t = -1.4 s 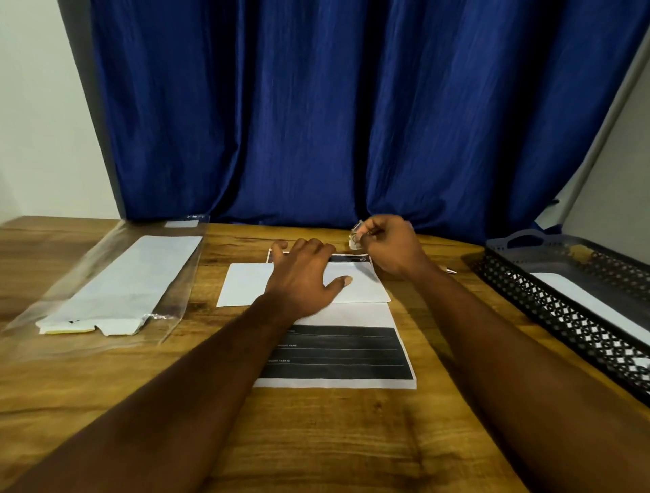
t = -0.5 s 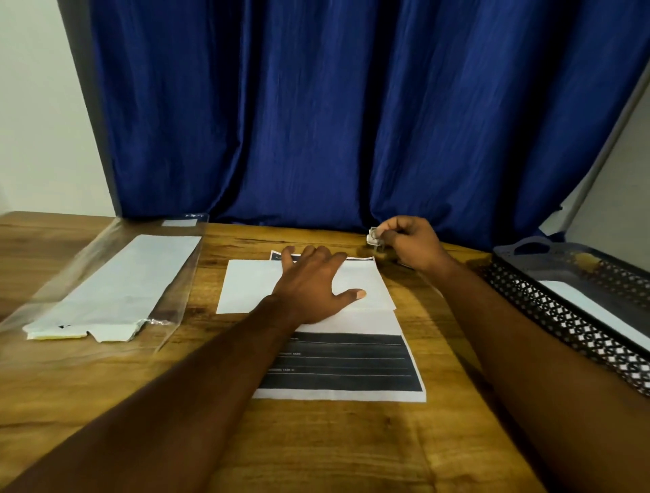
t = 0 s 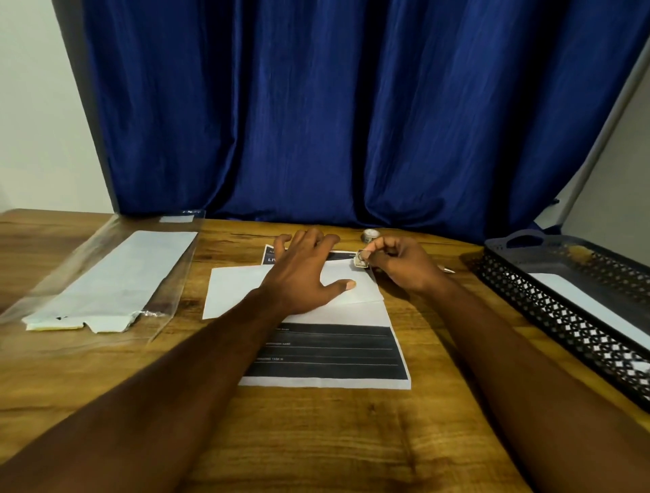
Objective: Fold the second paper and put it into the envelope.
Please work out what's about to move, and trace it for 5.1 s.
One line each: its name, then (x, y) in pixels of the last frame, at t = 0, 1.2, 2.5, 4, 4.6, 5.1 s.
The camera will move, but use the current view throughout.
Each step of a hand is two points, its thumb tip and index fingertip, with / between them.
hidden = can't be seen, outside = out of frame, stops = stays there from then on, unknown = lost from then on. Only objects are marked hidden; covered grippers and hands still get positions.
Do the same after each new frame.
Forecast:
white envelope: (294, 290) (292, 287) (291, 280) (289, 273) (291, 275) (300, 273)
small postage stamp: (360, 261) (365, 246) (358, 242) (361, 246) (360, 249) (367, 243)
left hand: (353, 278)/(338, 238) (349, 250)/(339, 232) (341, 232)/(339, 231) (353, 231)/(345, 231) (352, 233)/(346, 234) (363, 243)/(349, 228)
right hand: (367, 254)/(362, 255) (358, 253)/(366, 230) (358, 244)/(361, 246) (354, 255)/(352, 244) (365, 237)/(358, 247) (372, 232)/(364, 242)

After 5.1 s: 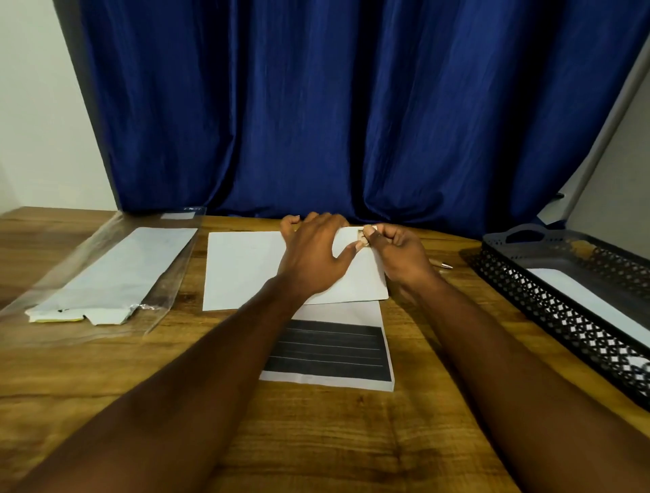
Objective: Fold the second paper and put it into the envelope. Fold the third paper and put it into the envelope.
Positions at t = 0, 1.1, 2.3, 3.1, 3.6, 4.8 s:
white envelope: (296, 267) (329, 236) (506, 204) (592, 312) (573, 292) (573, 292)
small postage stamp: (363, 238) (379, 266) (543, 272) outside hidden hidden
printed WS 17 paper sheet: (325, 322) (325, 322) (325, 322) (325, 322) (325, 322) (304, 295)
left hand: (358, 238)/(346, 222) (301, 234)/(281, 211) (439, 232)/(429, 243) (543, 275)/(529, 287) (488, 260)/(475, 269) (292, 260)/(269, 223)
right hand: (368, 227)/(361, 236) (383, 231)/(374, 240) (544, 206)/(535, 206) (612, 320)/(611, 310) (524, 246)/(523, 243) (343, 262)/(347, 247)

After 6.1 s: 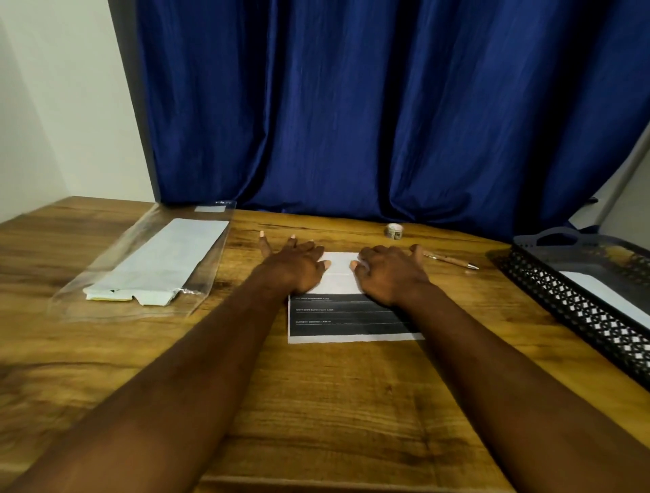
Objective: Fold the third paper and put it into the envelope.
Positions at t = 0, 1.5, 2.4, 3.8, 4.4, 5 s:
printed WS 17 paper sheet: (347, 297) (350, 290) (347, 271) (346, 271) (352, 257) (351, 260)
left hand: (331, 255)/(323, 244) (333, 265)/(325, 248) (311, 261)/(325, 258) (332, 260)/(321, 235) (315, 239)/(327, 233) (334, 261)/(330, 258)
right hand: (353, 260)/(363, 252) (361, 261)/(382, 237) (367, 261)/(367, 240) (365, 260)/(383, 243) (382, 254)/(381, 234) (370, 257)/(372, 251)

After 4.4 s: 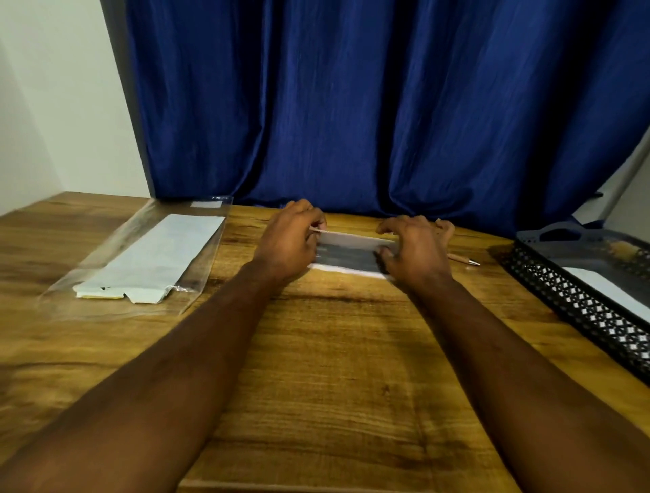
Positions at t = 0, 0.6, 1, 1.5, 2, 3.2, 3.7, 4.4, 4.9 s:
printed WS 17 paper sheet: (349, 253) (349, 256) (344, 255) (349, 260) (311, 290) stops
white envelope with yellow flap strip: (156, 256) (156, 256) (156, 256) (156, 256) (156, 256) (156, 256) (159, 257) (138, 277) (134, 258)
clear plastic sleeve: (148, 258) (148, 258) (148, 258) (148, 258) (148, 258) (160, 252) (168, 248) (167, 249) (114, 284)
left hand: (311, 234)/(323, 229) (332, 258)/(328, 254) (328, 257)/(325, 238) (330, 258)/(314, 238) (284, 244)/(251, 215) (149, 281)/(158, 276) (143, 263)/(153, 267) (138, 275)/(153, 273) (126, 272)/(136, 252)
right hand: (380, 250)/(380, 229) (368, 253)/(371, 247) (333, 259)/(335, 243) (379, 255)/(387, 245) (363, 251)/(361, 243) (180, 301)/(167, 282) (152, 300)/(154, 273) (152, 288)/(150, 296) (167, 204)/(186, 228)

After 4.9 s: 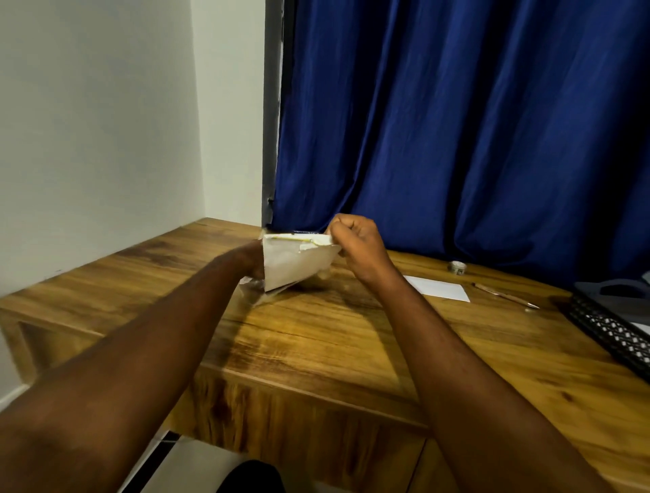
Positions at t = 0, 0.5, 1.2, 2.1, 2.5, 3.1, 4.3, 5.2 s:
printed WS 17 paper sheet: (429, 288) (429, 288) (429, 288) hidden hidden hidden (452, 291) (460, 262)
white envelope with yellow flap strip: (297, 258) (332, 237) (380, 268) (368, 277) (364, 279) (364, 279) (352, 277) (349, 277)
clear plastic sleeve: (254, 281) (267, 241) (290, 266) stops
left hand: (271, 271)/(274, 260) (290, 266)/(282, 269) (362, 260)/(362, 260) (432, 287)/(415, 256) (430, 305)/(425, 255) (425, 306)/(420, 254) (417, 303)/(411, 255) (416, 301)/(409, 255)
right hand: (328, 228)/(333, 243) (404, 199)/(398, 203) (450, 242)/(445, 243) (437, 280)/(431, 280) (438, 279)/(432, 271) (430, 286)/(427, 274) (415, 290)/(431, 290) (450, 271)/(458, 261)

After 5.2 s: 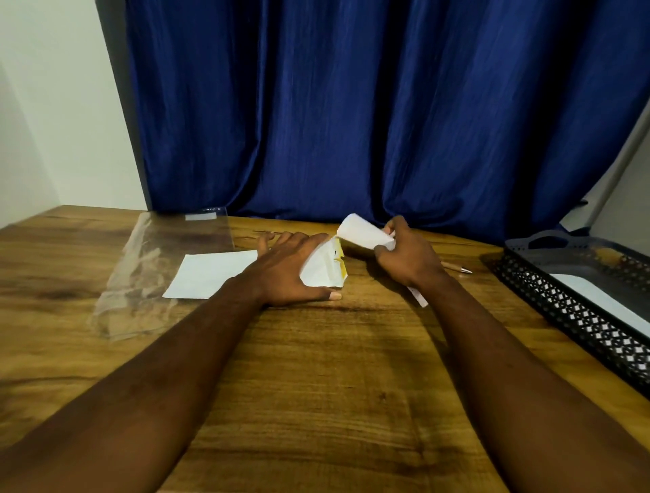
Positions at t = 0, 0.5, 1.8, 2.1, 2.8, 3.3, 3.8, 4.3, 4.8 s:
printed WS 17 paper sheet: (379, 247) (357, 269) (371, 287) (367, 284) (372, 285) (371, 285) (365, 277) (358, 274) (356, 267)
left hand: (337, 291)/(327, 233) (336, 293)/(323, 237) (341, 296)/(328, 247) (343, 296)/(331, 242) (344, 296)/(331, 248) (336, 264)/(331, 232) (312, 247)/(323, 233) (313, 240)/(322, 227) (312, 237)/(320, 223)
right hand: (376, 247)/(384, 233) (351, 255)/(361, 260) (351, 270)/(359, 271) (351, 255)/(351, 251) (350, 285)/(358, 268) (354, 281)/(358, 270) (358, 257)/(354, 256) (377, 257)/(376, 261) (365, 249)/(367, 240)

